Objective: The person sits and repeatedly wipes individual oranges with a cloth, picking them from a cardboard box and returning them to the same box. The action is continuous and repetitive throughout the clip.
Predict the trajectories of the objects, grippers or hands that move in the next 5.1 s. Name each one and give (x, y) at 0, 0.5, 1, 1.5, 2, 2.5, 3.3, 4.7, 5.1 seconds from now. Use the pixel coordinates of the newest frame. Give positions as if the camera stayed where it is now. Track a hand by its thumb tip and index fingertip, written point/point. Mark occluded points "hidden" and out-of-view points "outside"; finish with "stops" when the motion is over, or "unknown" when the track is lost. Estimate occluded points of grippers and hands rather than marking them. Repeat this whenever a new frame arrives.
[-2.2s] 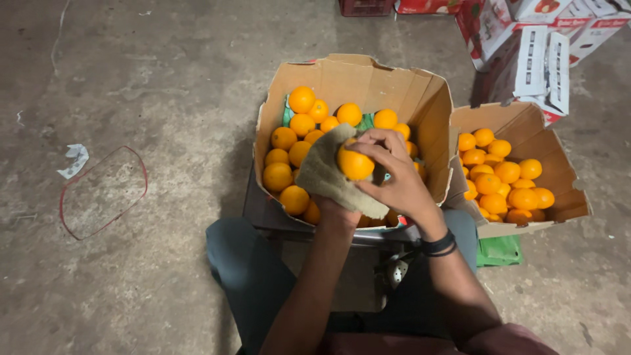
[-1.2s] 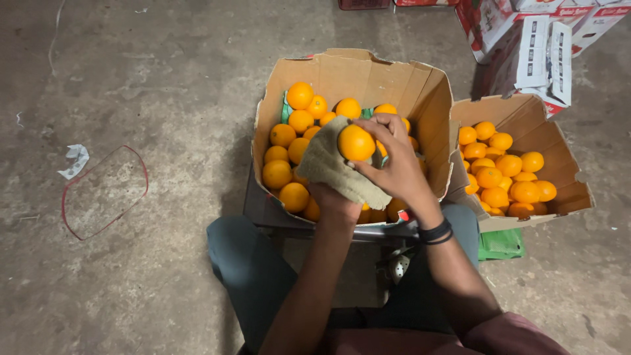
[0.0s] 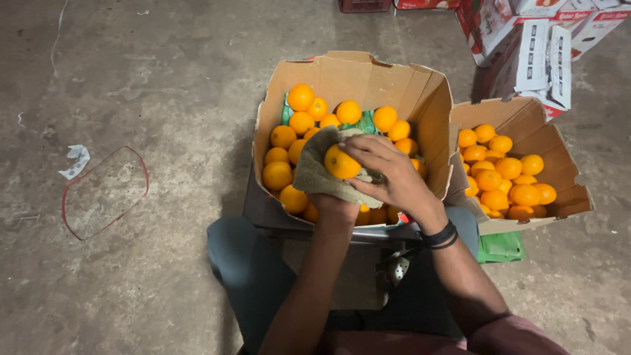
grey-green cloth: (327, 173) (324, 169) (324, 171) (332, 166) (327, 169) (334, 163) (326, 168) (322, 165) (318, 160)
orange: (342, 161) (338, 164) (346, 171) (355, 148) (350, 162) (364, 139) (347, 163) (340, 156) (349, 167)
left hand: (306, 160)/(325, 137) (302, 157)/(324, 136) (304, 157)/(341, 141) (309, 153)/(331, 131) (306, 157)/(329, 134) (307, 154)/(331, 131) (308, 156)/(345, 140) (305, 150)/(332, 126) (299, 162)/(325, 135)
right hand: (348, 185)/(341, 149) (347, 174)/(352, 152) (357, 189)/(345, 151) (357, 170)/(360, 137) (360, 187)/(356, 144) (358, 161)/(375, 122) (357, 177)/(356, 143) (338, 157)/(345, 128) (350, 188)/(349, 146)

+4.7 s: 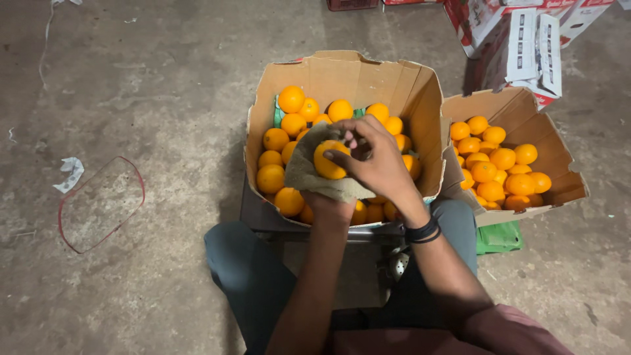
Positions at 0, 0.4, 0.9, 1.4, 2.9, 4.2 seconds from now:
grey-green cloth: (315, 168) (312, 163) (327, 166) (325, 165) (325, 150) (326, 163)
orange: (332, 159) (341, 169) (353, 140) (351, 148) (482, 126) (482, 126)
orange: hidden hidden hidden hidden (390, 130) (345, 155)
left hand: (298, 153)/(324, 128) (293, 166)/(318, 137) (301, 155)/(325, 130) (297, 160)/(320, 135) (296, 152)/(316, 131) (317, 143)/(339, 128)
right hand: (331, 160)/(337, 131) (344, 191)/(341, 148) (345, 158)/(356, 122) (351, 167)/(358, 128) (391, 153)/(382, 118) (343, 173)/(344, 137)

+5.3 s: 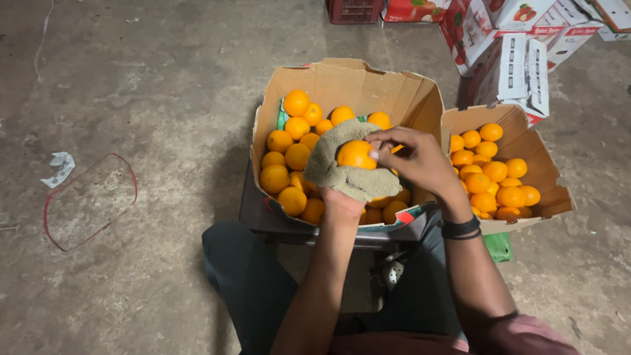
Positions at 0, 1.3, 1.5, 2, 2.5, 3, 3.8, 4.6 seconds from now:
orange: (357, 157) (359, 167) (353, 157) (359, 171) (363, 170) (355, 163) (359, 162) (359, 151)
right hand: (374, 157)/(371, 140) (361, 163)/(360, 148) (363, 162)/(370, 134) (363, 169)/(361, 153) (362, 178)/(352, 152) (355, 173)/(358, 148) (372, 150)/(367, 145) (361, 169)/(365, 136)

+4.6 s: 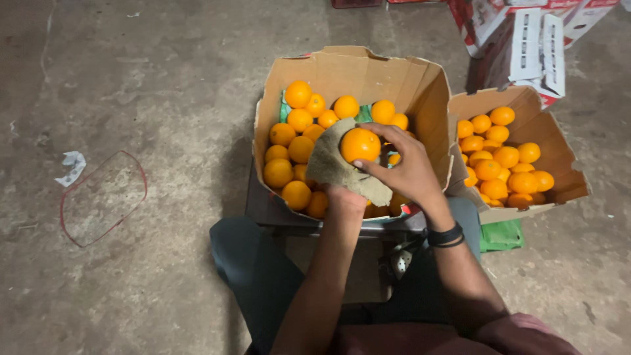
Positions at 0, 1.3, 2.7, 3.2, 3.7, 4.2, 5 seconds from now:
grey-green cloth: (341, 166) (339, 169) (352, 158) (341, 169) stops
orange: (361, 146) (359, 156) (382, 131) (362, 157) (360, 170) (362, 165) (357, 155)
left hand: (329, 148)/(355, 132) (333, 144)/(362, 131) (327, 144)/(356, 125) (333, 143)/(361, 129) (344, 146)/(372, 137) (341, 149)/(368, 139) (337, 146)/(360, 136)
right hand: (361, 166)/(366, 131) (360, 170)/(366, 142) (383, 136)/(392, 113) (369, 158)/(373, 136) (370, 166)/(355, 144) (370, 175)/(363, 145) (368, 152)/(368, 134)

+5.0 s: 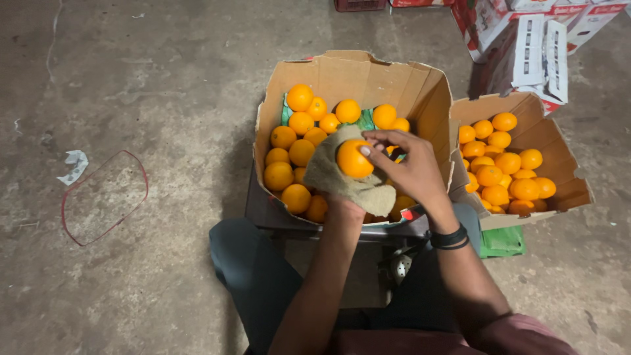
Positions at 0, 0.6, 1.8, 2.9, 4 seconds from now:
orange: (356, 158) (355, 155) (371, 155) (370, 156) (365, 151)
right hand: (366, 155)/(366, 137) (362, 154)/(366, 133) (371, 171)/(376, 128) (374, 174)/(379, 127) (370, 175)/(368, 131)

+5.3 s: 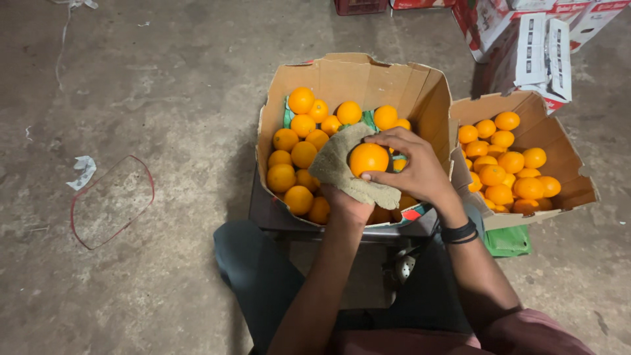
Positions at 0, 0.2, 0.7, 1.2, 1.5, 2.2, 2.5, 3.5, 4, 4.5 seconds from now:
orange: (369, 161) (372, 141) (359, 155) (358, 162) (366, 162) (484, 122) (483, 131) stops
orange: (385, 117) (385, 117) (385, 117) (385, 117) (385, 117) (385, 117) (384, 116) (359, 168) (367, 165) (371, 162)
left hand: (326, 154)/(352, 134) (327, 155)/(351, 133) (322, 155)/(345, 135) (322, 155)/(346, 137) (324, 152)/(350, 135) (318, 165)/(340, 145) (317, 169)/(339, 149) (325, 152)/(349, 137) (335, 152)/(368, 139) (329, 152)/(357, 135)
right hand: (368, 177)/(369, 142) (368, 165)/(371, 128) (371, 179)/(360, 149) (367, 184)/(357, 151) (369, 176)/(368, 138) (463, 119)/(470, 99) (388, 117)/(380, 95) (381, 158)/(369, 133) (370, 168)/(367, 149) (370, 171)/(372, 144)

